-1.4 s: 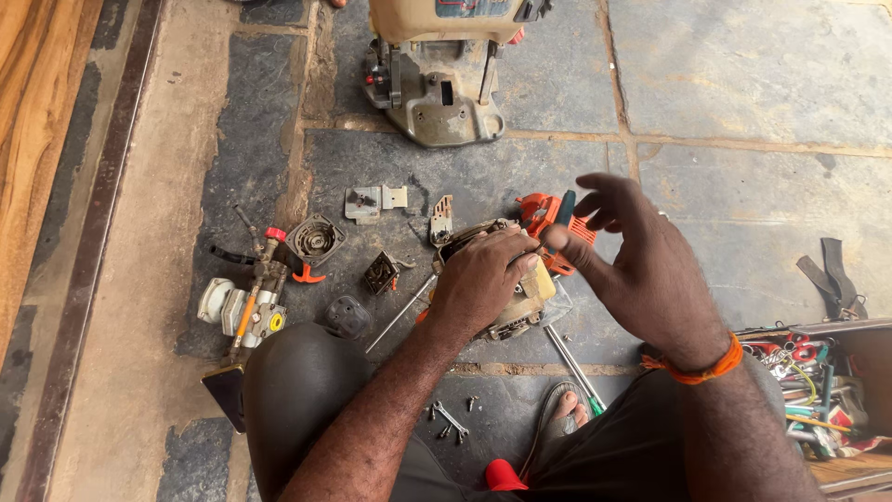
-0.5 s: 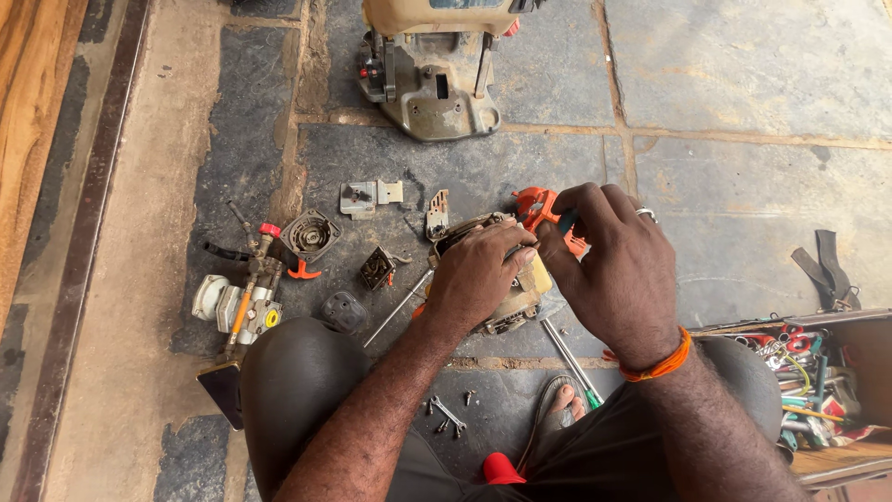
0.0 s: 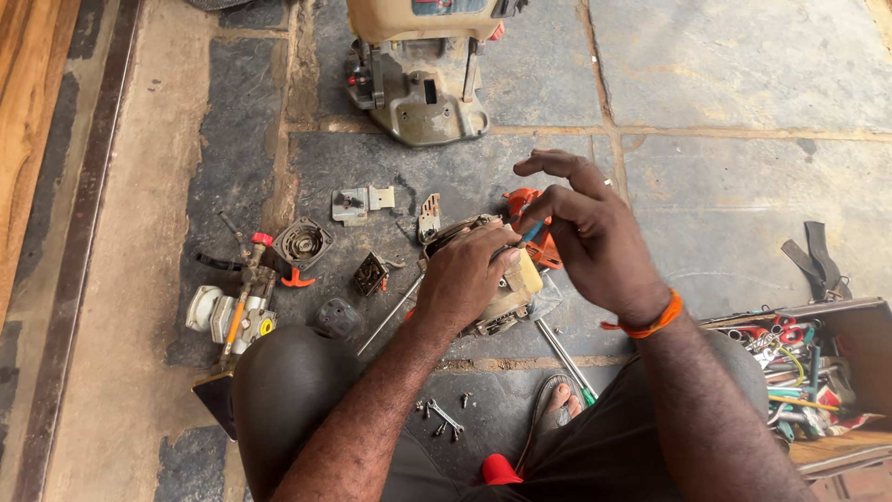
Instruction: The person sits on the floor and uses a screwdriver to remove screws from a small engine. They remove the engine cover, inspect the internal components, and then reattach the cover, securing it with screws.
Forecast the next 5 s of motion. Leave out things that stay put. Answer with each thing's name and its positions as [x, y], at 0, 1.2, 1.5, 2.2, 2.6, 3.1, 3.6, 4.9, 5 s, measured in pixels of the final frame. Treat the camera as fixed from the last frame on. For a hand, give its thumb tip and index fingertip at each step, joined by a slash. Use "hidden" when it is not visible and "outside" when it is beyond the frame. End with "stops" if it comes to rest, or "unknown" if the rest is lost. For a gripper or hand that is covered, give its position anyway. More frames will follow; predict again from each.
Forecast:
teal T-handle screwdriver: [531, 233] [546, 211] [550, 205] [536, 231] [549, 213] [525, 209] [519, 200] [537, 213] [538, 219]
left hand: [518, 255]/[513, 240] [483, 261]/[479, 242] [512, 269]/[500, 226] [514, 277]/[497, 223] [516, 276]/[497, 223] [514, 273]/[496, 221] [524, 265]/[499, 222] stops
right hand: [553, 225]/[518, 222] [553, 247]/[542, 179] [549, 233]/[536, 186] [504, 234]/[536, 218] [531, 243]/[553, 191] [540, 229]/[529, 180] [515, 197]/[501, 220] [515, 239]/[546, 209] [503, 228]/[543, 209]

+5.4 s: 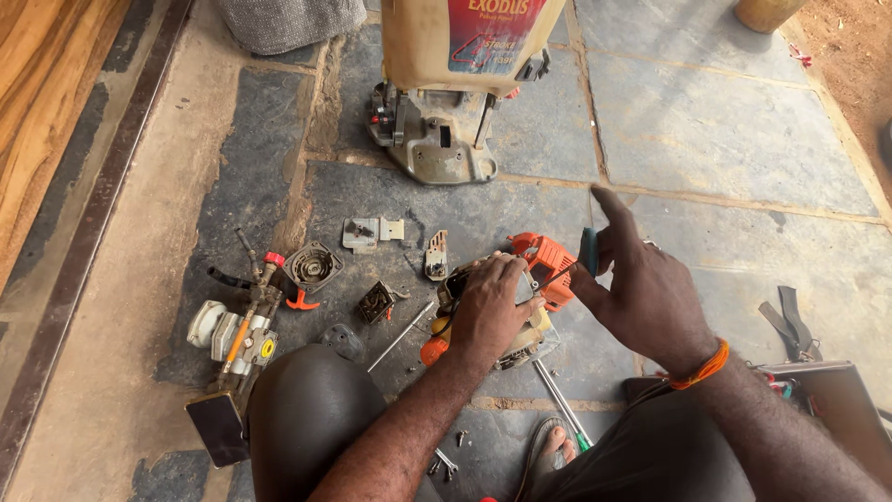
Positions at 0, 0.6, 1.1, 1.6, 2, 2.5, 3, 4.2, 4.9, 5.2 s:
teal T-handle screwdriver: [587, 254] [582, 248] [568, 249] [579, 256] [575, 240] [569, 253] [571, 249] [580, 258] [579, 238] [570, 240]
small engine with yellowish tank: [499, 312] [497, 310] [494, 310] [492, 310] [495, 310] [495, 311] [510, 310] [505, 289] [500, 289] [497, 304]
left hand: [540, 305]/[522, 260] [541, 307]/[520, 260] [541, 308]/[521, 259] [541, 308]/[521, 259] [540, 306]/[521, 259] [539, 306]/[520, 259] [529, 316]/[518, 263] [519, 322]/[506, 261] [543, 303]/[536, 274] [541, 298]/[533, 280]
right hand: [570, 271]/[591, 209] [561, 276]/[575, 269] [564, 280]/[572, 226] [549, 247]/[568, 250] [546, 256]/[582, 197] [577, 263]/[557, 242] [549, 284]/[579, 241] [580, 282]/[575, 239] [587, 254]/[580, 222] [581, 248]/[577, 212]

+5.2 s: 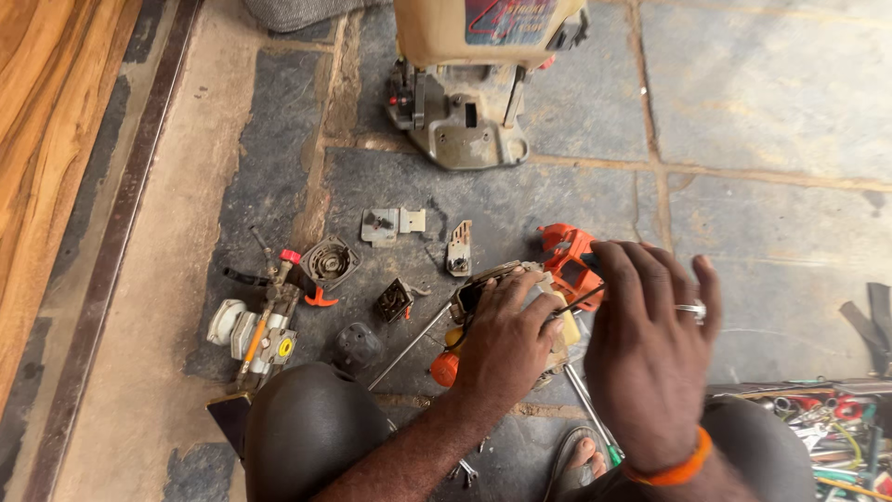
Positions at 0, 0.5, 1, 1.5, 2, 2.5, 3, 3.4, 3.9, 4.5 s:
teal T-handle screwdriver: [592, 273] [584, 293] [615, 281] [616, 268] [572, 283] [595, 287] [590, 290] [606, 288] [589, 296] [611, 283]
left hand: [562, 323]/[554, 300] [561, 322]/[551, 300] [565, 321]/[552, 300] [560, 327]/[547, 283] [554, 331]/[537, 272] [555, 331]/[538, 273] [558, 328]/[538, 270] [558, 330]/[537, 273] [564, 318]/[556, 297] [564, 321]/[554, 298]
right hand: [607, 284]/[601, 239] [561, 271]/[586, 278] [580, 288]/[625, 224] [589, 298]/[637, 281] [602, 315]/[584, 269] [609, 310]/[585, 268] [586, 325]/[594, 279] [593, 320]/[603, 243] [625, 304]/[583, 274] [603, 309]/[616, 235]

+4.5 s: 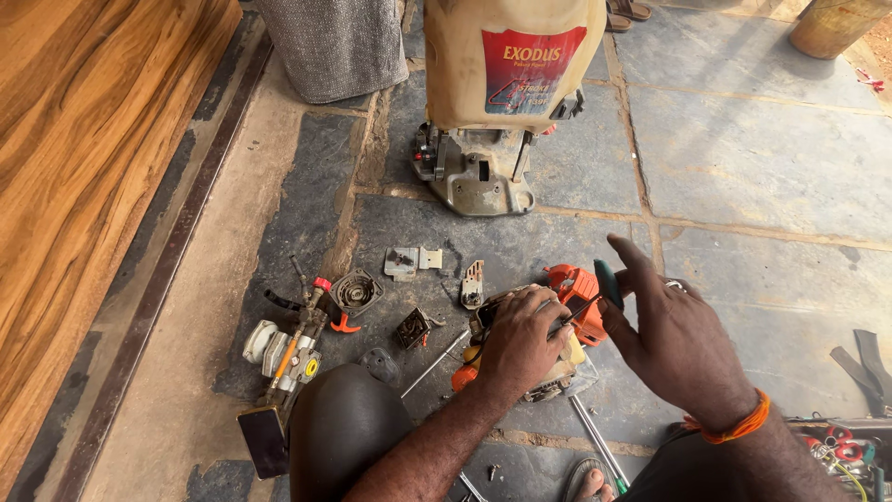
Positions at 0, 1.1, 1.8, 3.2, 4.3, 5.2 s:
teal T-handle screwdriver: [608, 286] [592, 292] [617, 281] [647, 261] [652, 265] [580, 309]
left hand: [570, 332]/[562, 312] [566, 326]/[562, 307] [574, 327]/[565, 304] [568, 327]/[563, 312] [565, 331]/[551, 295] [541, 342]/[525, 326]
right hand: [602, 306]/[610, 249] [616, 276]/[622, 248] [599, 296]/[589, 284] [629, 278]/[620, 279] [637, 283]/[627, 285] [567, 334]/[569, 317]

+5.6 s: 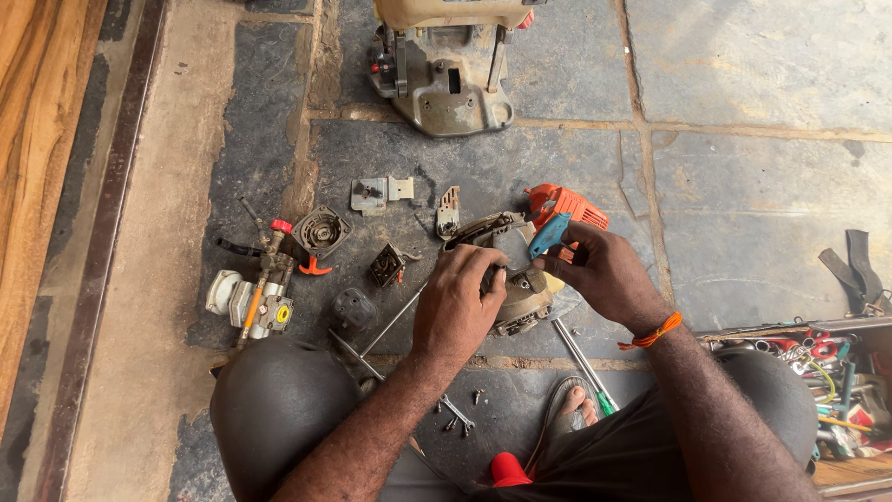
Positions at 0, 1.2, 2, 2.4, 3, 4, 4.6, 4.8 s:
teal T-handle screwdriver: [548, 236] [543, 237] [540, 235] [540, 237] [547, 227] [538, 224] [564, 172] [539, 175]
left hand: [503, 277]/[498, 263] [509, 279]/[497, 258] [503, 276]/[498, 261] [505, 275]/[493, 259] [513, 280]/[495, 263] [466, 239]/[489, 244] [524, 254]/[482, 228] [554, 268]/[494, 222]
right hand: [540, 267]/[553, 256] [539, 266]/[555, 261] [541, 264]/[546, 255] [546, 259]/[539, 251] [545, 251]/[546, 251] [533, 255]/[525, 248] [549, 181]/[567, 157] [527, 185]/[544, 164]

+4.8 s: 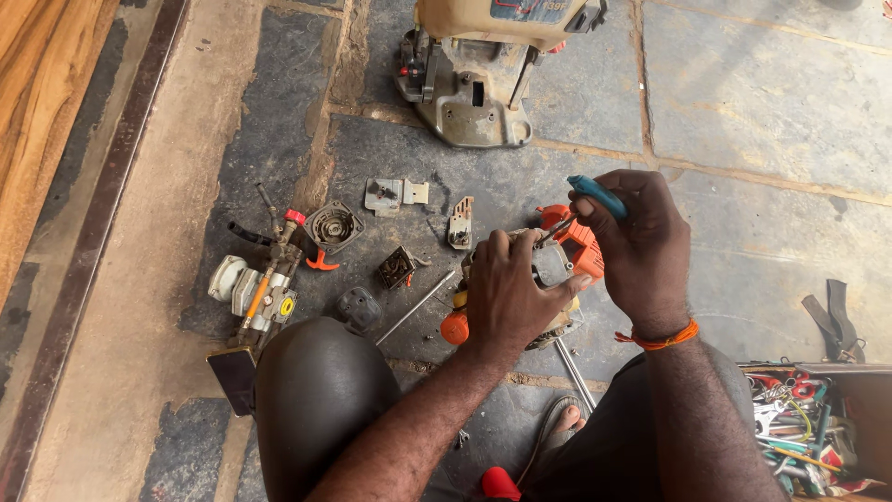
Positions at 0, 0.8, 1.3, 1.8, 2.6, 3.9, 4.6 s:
teal T-handle screwdriver: [596, 197] [599, 200] [530, 229] hidden hidden [577, 204] [590, 209]
right hand: [584, 205]/[602, 187] [580, 200]/[606, 182] [551, 197]/[578, 207] [551, 185]/[573, 197] [516, 240]/[555, 173] [548, 220]/[594, 190] [563, 223]/[617, 177]

